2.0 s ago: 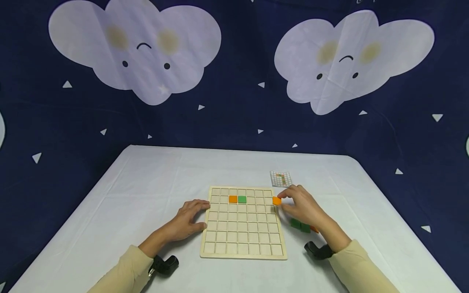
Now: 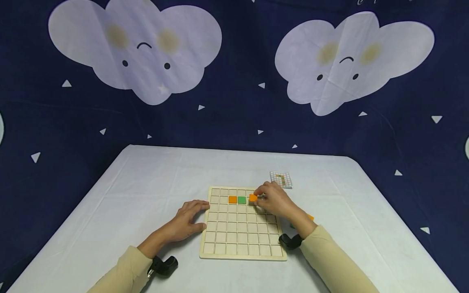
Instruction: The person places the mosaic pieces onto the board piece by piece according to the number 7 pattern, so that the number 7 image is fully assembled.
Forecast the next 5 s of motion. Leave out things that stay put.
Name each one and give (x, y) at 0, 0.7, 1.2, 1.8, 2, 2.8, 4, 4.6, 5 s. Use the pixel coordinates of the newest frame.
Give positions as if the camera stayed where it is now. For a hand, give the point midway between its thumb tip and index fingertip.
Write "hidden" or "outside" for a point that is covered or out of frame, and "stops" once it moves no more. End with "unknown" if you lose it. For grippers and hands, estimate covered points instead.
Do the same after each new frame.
right hand: (256, 199) (253, 200) (252, 202) (252, 202) (252, 202) (260, 197) (286, 207) (294, 217) (297, 222)

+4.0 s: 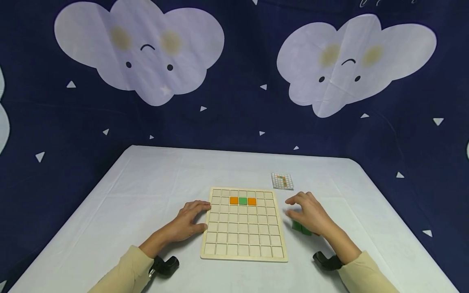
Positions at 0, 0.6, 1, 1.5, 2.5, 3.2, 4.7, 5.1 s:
green square mosaic tile: (297, 225) (297, 225) (297, 225) (297, 225) (297, 225) (295, 221) (277, 209) (269, 207)
right hand: (287, 208) (295, 218) (298, 224) (299, 227) (300, 227) (298, 223) (280, 212) (272, 209)

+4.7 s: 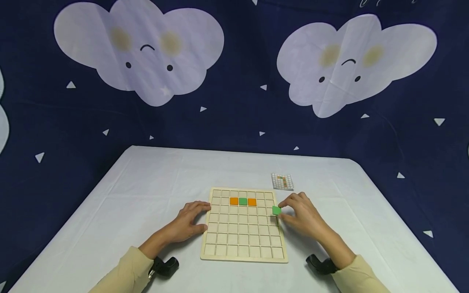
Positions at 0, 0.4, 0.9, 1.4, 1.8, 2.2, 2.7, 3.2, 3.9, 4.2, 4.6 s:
green square mosaic tile: (277, 210) (269, 207) (262, 205) (257, 205) (253, 204) (251, 205) (251, 208) stops
right hand: (280, 213) (272, 209) (265, 207) (259, 207) (256, 207) (255, 207) (254, 209) (255, 210) (255, 211) (255, 209) (259, 205)

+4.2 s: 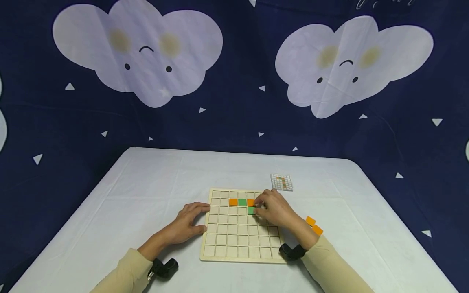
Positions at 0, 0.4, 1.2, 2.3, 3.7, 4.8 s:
right hand: (255, 209) (258, 206) (275, 206) (297, 212) (317, 229) (321, 231)

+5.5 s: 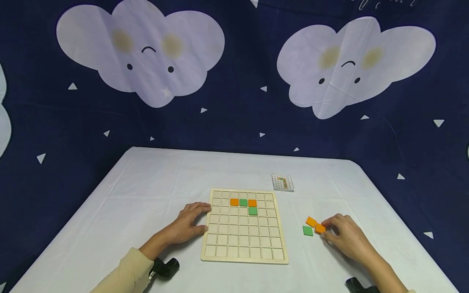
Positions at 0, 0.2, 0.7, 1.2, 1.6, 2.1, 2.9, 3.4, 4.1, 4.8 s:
orange square mosaic tile: (320, 229) (318, 226) (309, 222) (296, 218) (284, 215) (273, 213) (260, 215) (255, 218) stops
right hand: (324, 231) (322, 229) (312, 225) (299, 220) (288, 217) (277, 215) (263, 217) (258, 220) stops

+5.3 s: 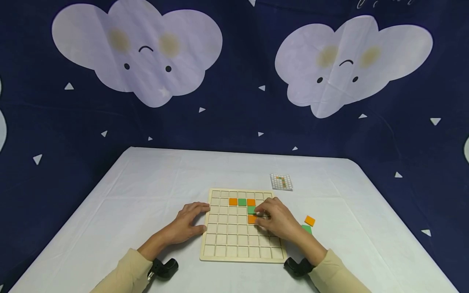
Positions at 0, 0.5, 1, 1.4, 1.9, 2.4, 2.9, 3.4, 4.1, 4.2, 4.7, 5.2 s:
green square mosaic tile: (307, 230) (307, 230) (307, 230) (307, 230) (307, 230) (307, 230) (306, 229) (306, 229) (304, 227) (302, 225) (294, 221) (281, 218)
right hand: (257, 218) (269, 213) (285, 214) (295, 218) (302, 224) (306, 230) (308, 231) (309, 232) (307, 229) (305, 227) (297, 223) (284, 222)

